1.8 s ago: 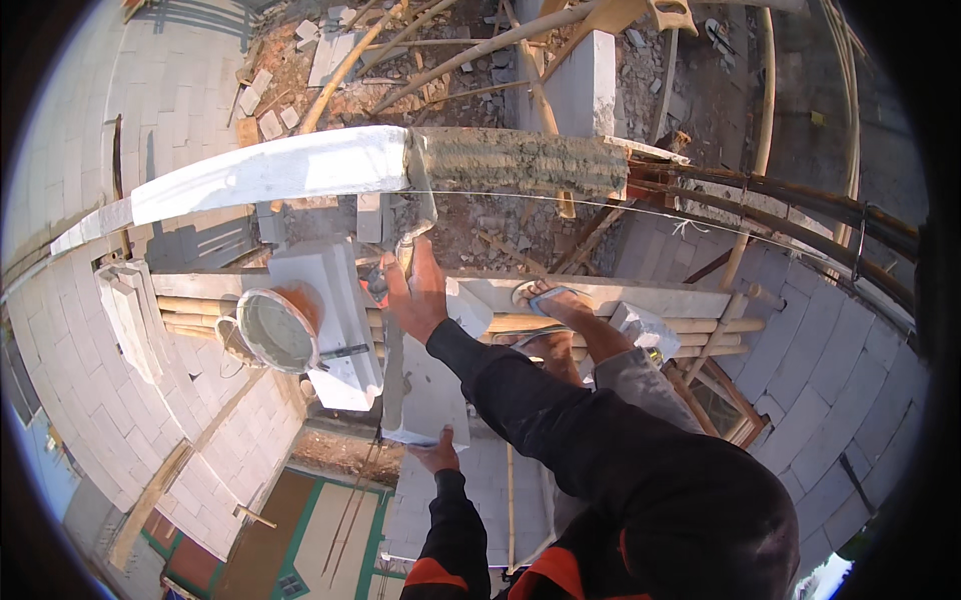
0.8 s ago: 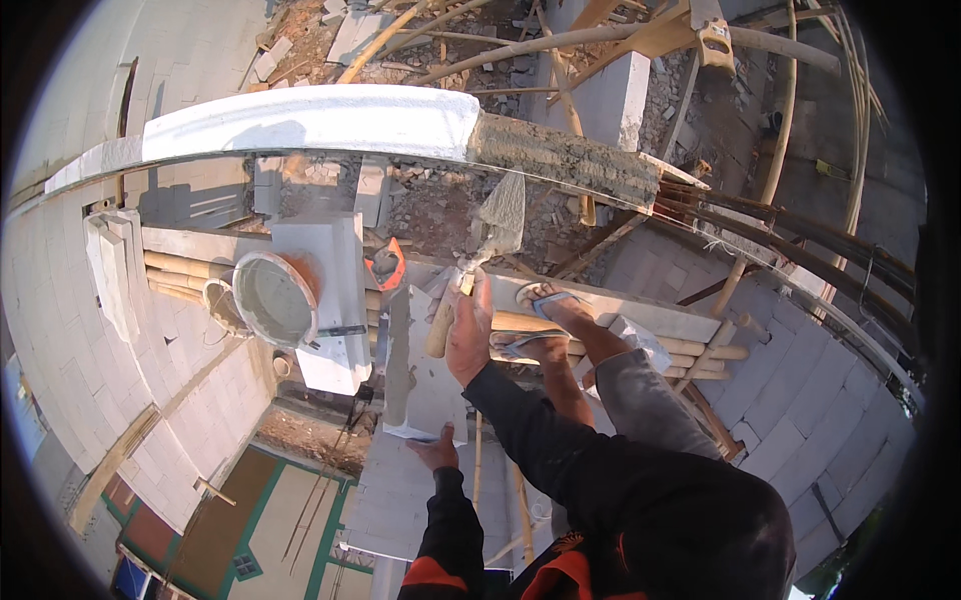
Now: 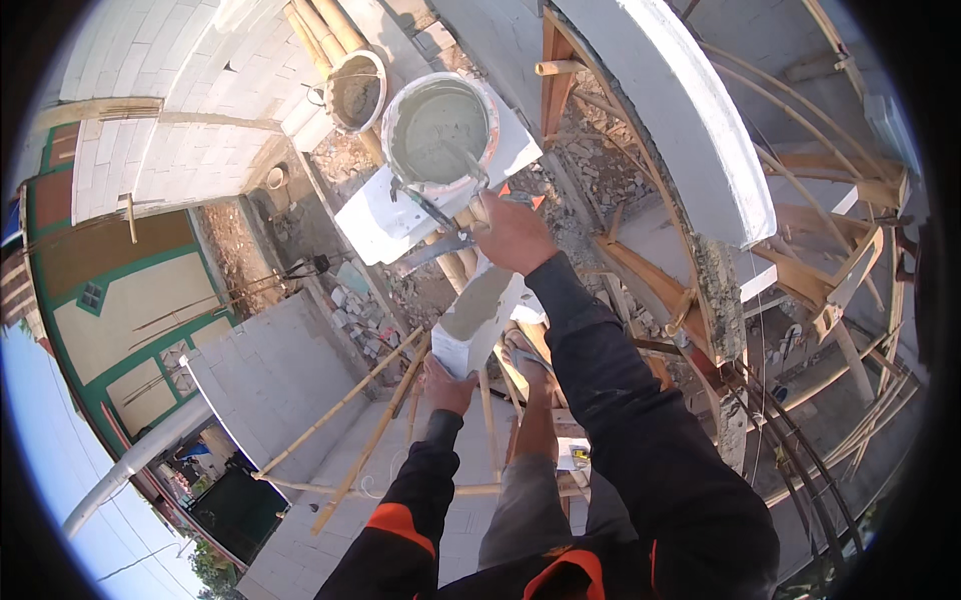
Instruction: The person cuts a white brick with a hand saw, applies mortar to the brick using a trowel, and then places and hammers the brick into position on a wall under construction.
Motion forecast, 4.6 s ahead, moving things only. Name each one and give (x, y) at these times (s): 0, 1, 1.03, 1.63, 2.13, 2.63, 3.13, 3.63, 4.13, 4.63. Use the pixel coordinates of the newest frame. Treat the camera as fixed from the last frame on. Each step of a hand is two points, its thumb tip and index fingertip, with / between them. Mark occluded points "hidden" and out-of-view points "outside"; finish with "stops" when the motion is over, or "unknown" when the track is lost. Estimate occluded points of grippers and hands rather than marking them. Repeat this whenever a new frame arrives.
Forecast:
wooden-handled trowel: (478, 183) (451, 176) stops
large white brick: (480, 315) (488, 326) (488, 331) (602, 329) (887, 284) (790, 282) (764, 291) (760, 293) (753, 293) (746, 295)
left hand: (472, 375)/(428, 355) (472, 366)/(444, 368) (470, 379)/(446, 377) (516, 544)/(531, 475) (406, 449)/(397, 431) (410, 485)/(387, 473) (417, 485)/(391, 473) (432, 485)/(405, 474) (444, 494)/(421, 484) (448, 492)/(422, 482)
right hand: (480, 224)/(486, 205) (540, 355)/(541, 365) (540, 360)/(537, 369) (718, 480)/(729, 403) unknown

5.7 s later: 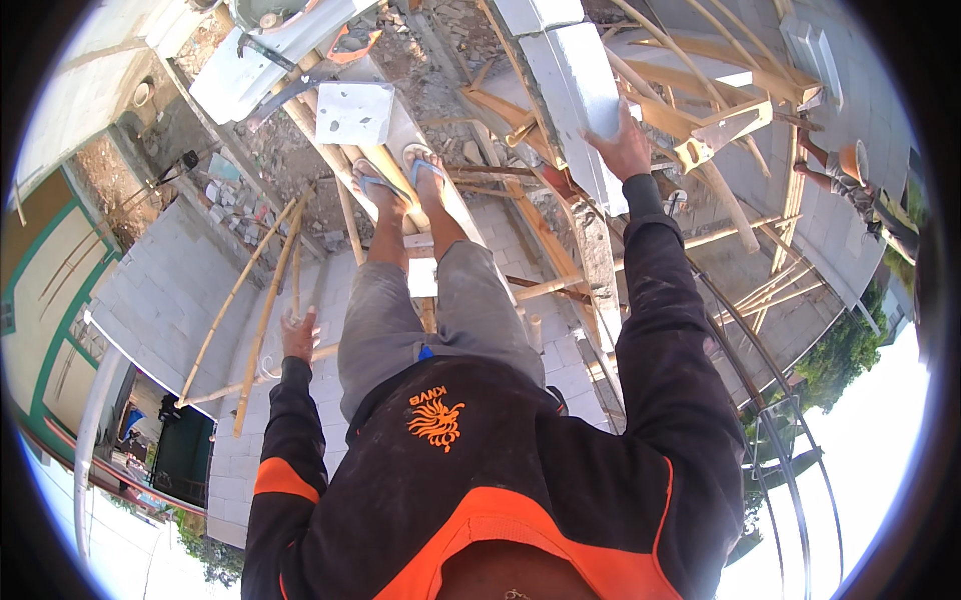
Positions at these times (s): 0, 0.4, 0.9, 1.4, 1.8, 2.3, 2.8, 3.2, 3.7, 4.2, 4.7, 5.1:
green-handled claw hammer: (266, 52) (266, 52) (266, 52) (266, 52) (266, 52) (259, 60) (394, 136) (556, 209) (583, 204) (670, 243) (676, 163) (613, 186)
left hand: (312, 309)/(293, 309) (307, 298)/(286, 292) (309, 262)/(286, 257) (332, 167)/(310, 170) (344, 104)/(335, 113) (263, 70)/(269, 77) (367, 202)/(358, 214) (475, 124)/(451, 119) (566, 47)/(541, 45) (566, 49)/(545, 46) (575, 59)/(553, 53) (572, 55)/(546, 51)
right hand: (588, 132)/(624, 98) (596, 120)/(621, 101) (592, 120)/(617, 99) (599, 123)/(611, 108) (464, 199)/(467, 195) (467, 184)/(473, 186) (387, 177)/(393, 176) (495, 220)/(505, 218) (540, 225)/(551, 216) (587, 252)/(595, 240) (602, 194)/(592, 185) (551, 225)/(554, 226)

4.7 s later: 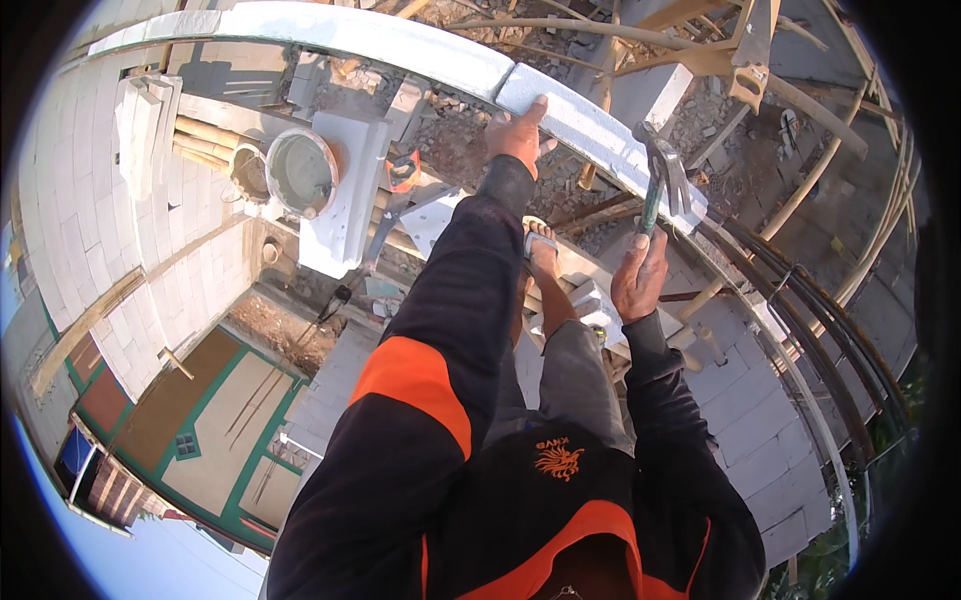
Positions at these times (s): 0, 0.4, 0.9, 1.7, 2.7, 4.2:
green-handled claw hammer: (656, 187) (639, 242) (684, 263) (673, 253) (639, 200) (702, 229)
right hand: (644, 235)/(638, 223) (626, 279)/(635, 274) (664, 287)/(677, 275) (648, 276)/(662, 266) (644, 242)/(641, 237) (630, 245)/(640, 255)

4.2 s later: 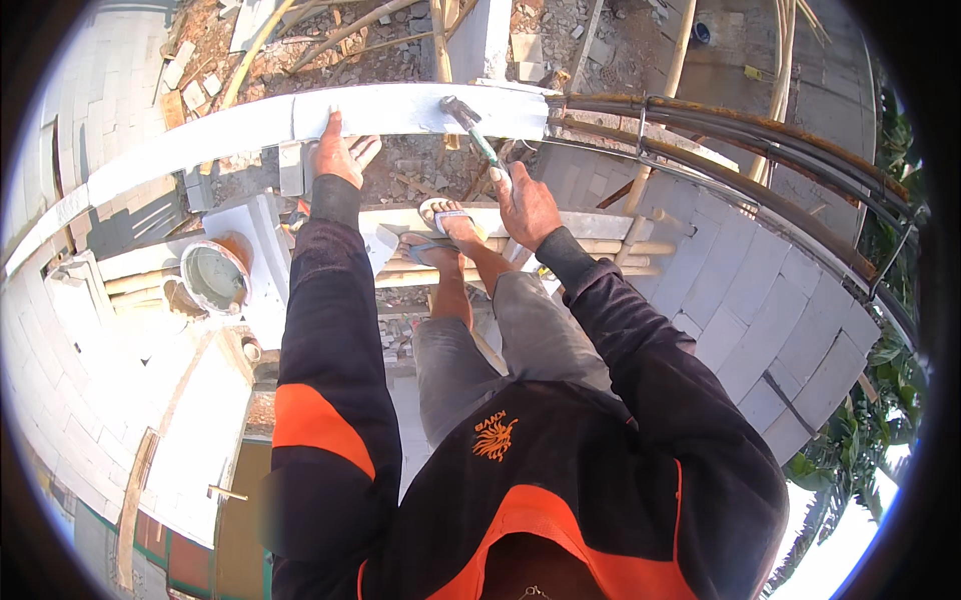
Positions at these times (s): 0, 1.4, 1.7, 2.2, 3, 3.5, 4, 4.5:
green-handled claw hammer: (478, 138) (490, 128) (490, 129) (501, 132) (482, 130) (483, 124) (454, 113) (463, 111)
left hand: (339, 109)/(348, 119) (351, 100)/(353, 111) (345, 103)/(350, 113) (341, 101)/(349, 109) (364, 112)/(325, 86) (332, 116)/(246, 130) (324, 115)/(239, 132) unknown
right hand: (497, 182)/(515, 184) (499, 166)/(512, 172) (499, 171)/(515, 177) (511, 172)/(526, 179) (504, 175)/(515, 174) (503, 165)/(520, 175) (476, 156)/(495, 165) (481, 155)/(502, 163)

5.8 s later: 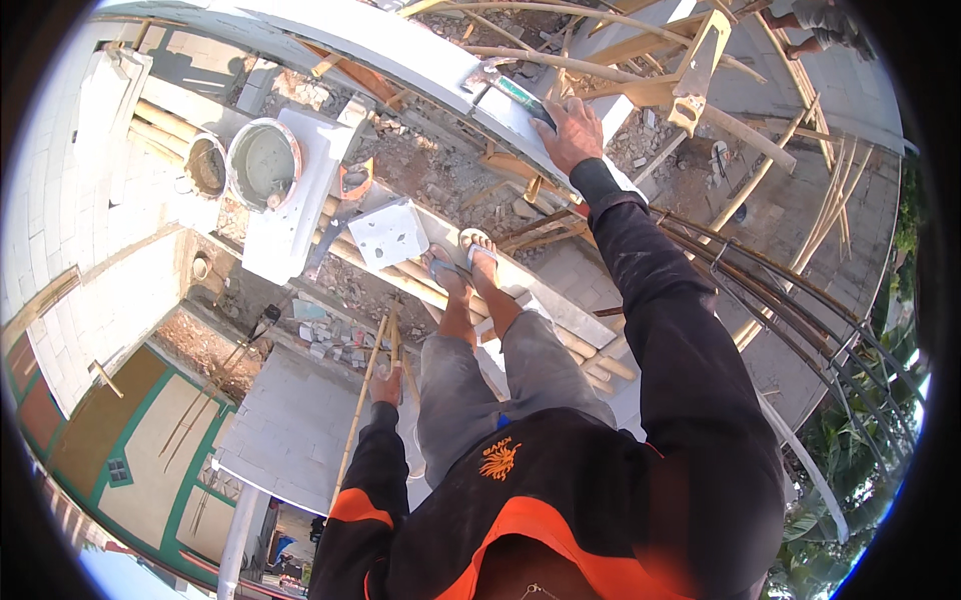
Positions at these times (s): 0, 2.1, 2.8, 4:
green-handled claw hammer: (515, 94) (540, 102) stops
small mortar-spotted white brick offcut: (389, 234) (360, 224) (361, 216) (361, 216)
left hand: (401, 366)/(386, 368) (498, 307)/(496, 307) (419, 310)/(412, 308) (241, 216)/(237, 224)
right hand: (540, 125)/(550, 105) (365, 215)/(372, 191) (489, 230)/(495, 210) (358, 168)/(352, 152)

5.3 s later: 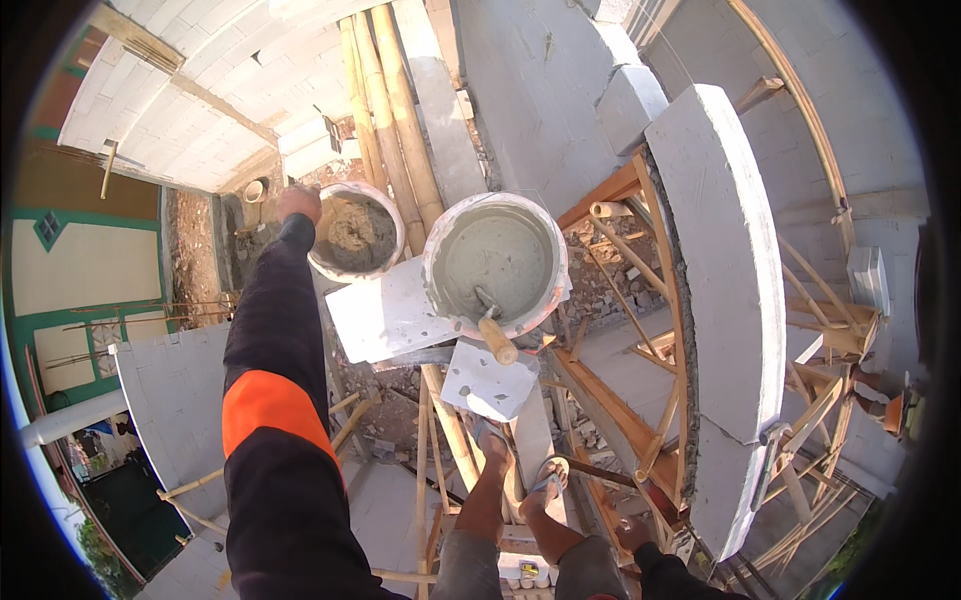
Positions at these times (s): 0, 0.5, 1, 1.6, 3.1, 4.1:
wooden-handled trowel: (491, 322) (491, 322) (491, 322) (478, 318) (505, 331) (538, 292)
small bucket of dark mortar: (354, 232) (259, 293) (341, 525) (505, 513) (512, 472) (514, 477)
left hand: (313, 188)/(299, 192) (192, 280)/(198, 291) (183, 511)/(214, 518) (502, 515)/(505, 521) (504, 464)/(492, 467) (440, 316)/(448, 314)
right hand: (614, 526)/(620, 520) (620, 530)/(629, 516) (608, 537)/(613, 523) (472, 339)/(484, 322) (525, 367)/(516, 369) (565, 324)/(577, 309)

